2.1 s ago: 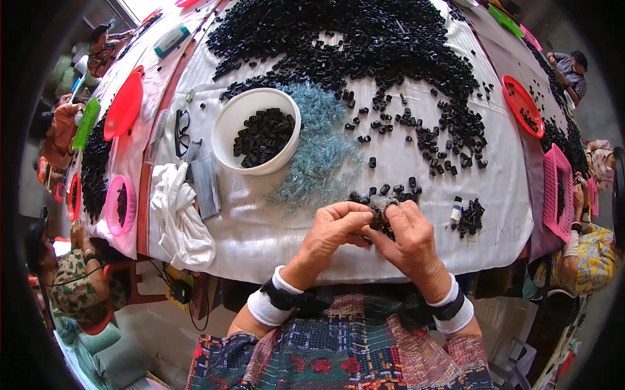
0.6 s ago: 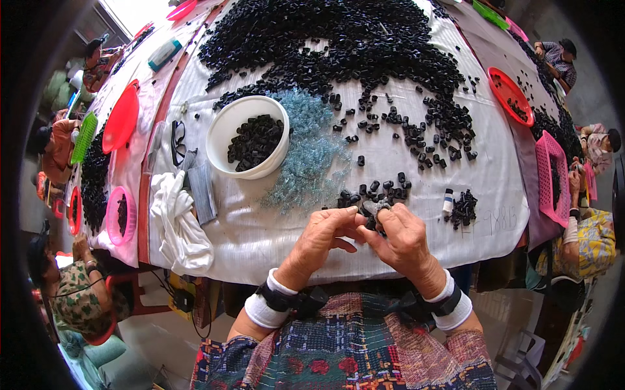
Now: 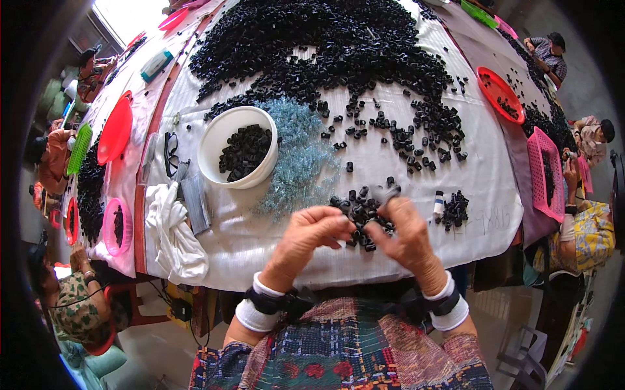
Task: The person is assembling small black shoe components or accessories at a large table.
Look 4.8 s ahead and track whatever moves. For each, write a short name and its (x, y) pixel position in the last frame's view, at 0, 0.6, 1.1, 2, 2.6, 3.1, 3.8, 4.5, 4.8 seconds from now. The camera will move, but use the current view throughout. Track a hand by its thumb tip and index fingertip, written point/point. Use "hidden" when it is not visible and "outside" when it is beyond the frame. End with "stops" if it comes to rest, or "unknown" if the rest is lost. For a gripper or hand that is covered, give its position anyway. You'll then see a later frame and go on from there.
grey pointed tool: (386, 193) (393, 180) (378, 171) (356, 155) (346, 162) (350, 163) (343, 199) (364, 192) (403, 134)
small black plastic cap: hidden hidden hidden (329, 220) (324, 212) (330, 209) (347, 219) (349, 216) (346, 211)
left hand: (341, 217)/(346, 219) (235, 161)/(248, 152) (285, 180)/(295, 176) (322, 219)/(324, 217) (317, 212)/(317, 209) (321, 212)/(325, 202) (348, 225)/(347, 212) (344, 221)/(348, 213) (340, 216)/(343, 210)
right hand: (374, 224)/(385, 210) (397, 196)/(396, 185) (381, 193)/(378, 175) (365, 180)/(359, 161) (354, 184)/(350, 170) (355, 187)/(350, 167) (356, 223)/(351, 206) (368, 214)/(364, 199) (405, 152)/(404, 141)

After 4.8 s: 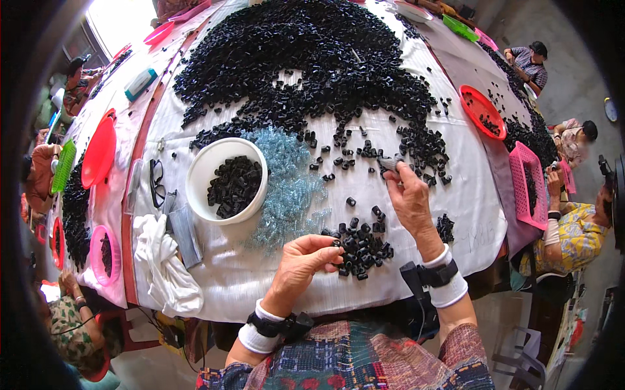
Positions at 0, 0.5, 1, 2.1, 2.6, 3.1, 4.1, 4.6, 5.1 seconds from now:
grey pointed tool: (391, 163) (368, 162) (364, 162) (367, 215) (367, 228) (361, 231) (356, 233) (348, 237) (352, 241)
small black plastic cap: (338, 243) (333, 240) (339, 244) (347, 245) (354, 249) (352, 252) stops
left hand: (332, 249)/(334, 242) (328, 246)/(329, 240) (334, 250)/(335, 244) (343, 252)/(344, 242) (353, 257)/(352, 247) (351, 258)/(350, 250) (347, 253)/(348, 252) stops
right hand: (393, 180)/(391, 170) (374, 174)/(370, 166) (372, 178)/(366, 169) (361, 237)/(363, 215) (362, 246)/(365, 233) (359, 247)/(364, 235) (354, 261)/(361, 242) (340, 265)/(353, 247) (348, 263)/(356, 249)

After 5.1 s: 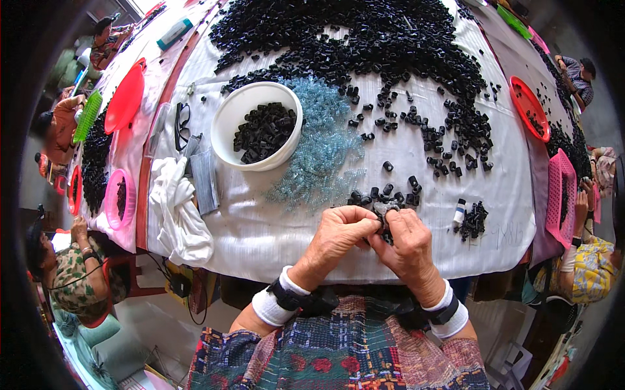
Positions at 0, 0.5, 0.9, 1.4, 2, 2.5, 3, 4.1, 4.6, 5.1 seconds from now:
grey pointed tool: (384, 209) (384, 212) (383, 213) (393, 212) (405, 199) (415, 182) (398, 149) (370, 157) (360, 156) (360, 185)
small black plastic cap: (378, 221) (378, 226) (379, 228) (383, 227) (378, 222) (271, 136) hidden hidden hidden hidden
left hand: (375, 221)/(376, 222) (375, 226)/(375, 229) (376, 227)/(376, 232) (374, 220)/(380, 226) (372, 215)/(377, 223) (263, 141)/(279, 138) (287, 158)/(299, 149) (343, 202)/(346, 196) (334, 201)/(336, 195) (359, 212)/(358, 201)
right hand: (375, 232)/(387, 218) (370, 238)/(384, 226) (374, 238)/(385, 226) (382, 234)/(397, 227) (389, 228)/(404, 216) (412, 200)/(418, 191) (403, 172)/(402, 155) (380, 179)/(377, 163) (373, 179)/(366, 161) (373, 211)/(367, 189)

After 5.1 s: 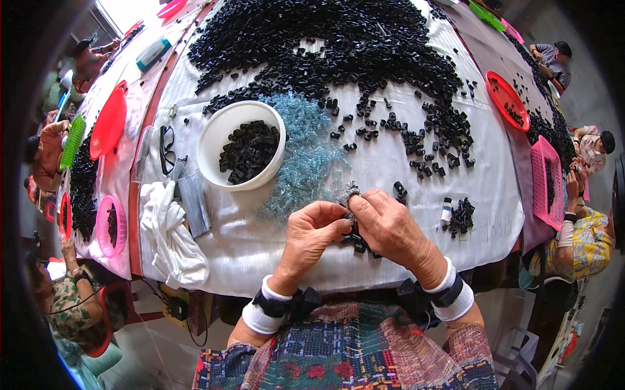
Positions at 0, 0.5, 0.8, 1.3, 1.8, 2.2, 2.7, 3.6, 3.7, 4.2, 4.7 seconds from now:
grey pointed tool: (347, 196) (366, 178) (368, 177) (367, 185) (386, 181) (385, 182) (383, 186) (383, 197) (383, 196) (391, 191) (410, 143)
small black plastic cap: (350, 217) (347, 208) (347, 208) (356, 206) hidden hidden hidden (368, 218) (368, 217) (369, 212) (360, 209)
left hand: (348, 222)/(346, 211) (344, 216)/(342, 208) (345, 213)/(343, 205) (360, 208)/(363, 204) (365, 196)/(367, 196) (362, 190)/(363, 192) (357, 202)/(364, 196) (367, 223)/(365, 212) (367, 224)/(366, 213) (365, 219)/(365, 210) (354, 214)/(356, 207)
right hand: (362, 219)/(354, 199) (378, 203)/(371, 186) (379, 203)/(372, 186) (373, 210)/(371, 192) (379, 201)/(382, 184) (380, 199)/(386, 184) (378, 202)/(383, 186) (379, 214)/(384, 199) (380, 214)/(384, 199) (387, 213)/(386, 200) (410, 167)/(414, 145)

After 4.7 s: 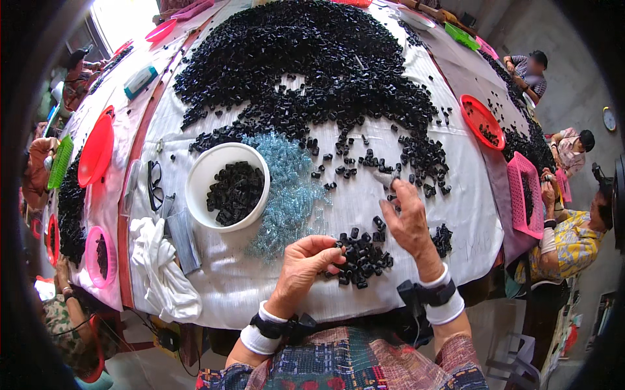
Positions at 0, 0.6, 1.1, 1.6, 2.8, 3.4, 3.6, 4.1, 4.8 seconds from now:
grey pointed tool: (386, 178) (338, 148) (357, 195) (329, 175) (360, 237) (368, 235) (384, 230) (375, 239) (366, 241)
small black plastic cap: (341, 245) (334, 249) (332, 245) (333, 247) (351, 251) (358, 253) stops
handful of black plastic caps: (371, 160) (349, 161) (362, 203) hidden (365, 205) stops
left hand: (335, 250)/(337, 243) (330, 254)/(331, 248) (326, 250)/(327, 241) (328, 251)/(330, 245) (347, 257)/(348, 246) (353, 261)/(354, 250) (353, 261)/(354, 251) (356, 264)/(356, 254) (353, 259)/(353, 253)
right hand: (386, 202)/(389, 180) (345, 168)/(344, 151) (364, 213)/(361, 198) (337, 191)/(332, 175) (362, 249)/(363, 240) (365, 252)/(369, 241) (371, 252)/(378, 234) (367, 253)/(373, 240) (363, 251)/(367, 242)

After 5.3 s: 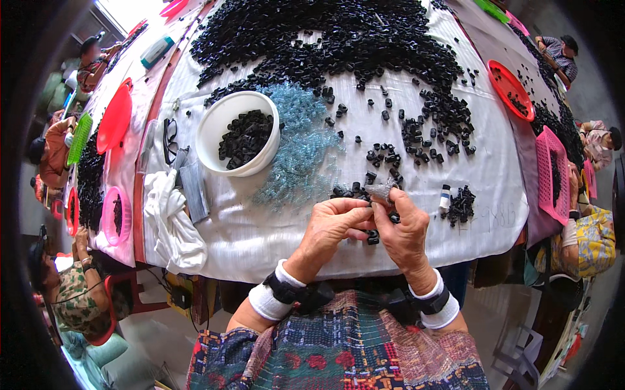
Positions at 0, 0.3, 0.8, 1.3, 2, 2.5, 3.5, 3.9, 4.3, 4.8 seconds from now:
grey pointed tool: (380, 191) (378, 185) (369, 192) (368, 196) (375, 192) (379, 210) (350, 183) (365, 171) (343, 166) hidden
small black plastic cap: (371, 206) (368, 207) (368, 211) (367, 215) (363, 211) (376, 227) hidden hidden hidden hidden
left hand: (367, 208)/(369, 205) (363, 203)/(365, 204) (363, 203)/(367, 207) (363, 208)/(366, 209) (355, 201)/(363, 204) (373, 225)/(375, 233) (242, 144)/(259, 138) (293, 179)/(305, 173) (307, 193)/(317, 189) (316, 194)/(325, 190)
right hand: (379, 204)/(383, 194) (373, 212)/(381, 194) (358, 222)/(372, 203) (361, 221)/(372, 207) (365, 214)/(380, 204) (371, 233)/(382, 222) (361, 198)/(359, 189) (372, 187)/(369, 178) (356, 187)/(347, 173) (366, 175)/(364, 162)

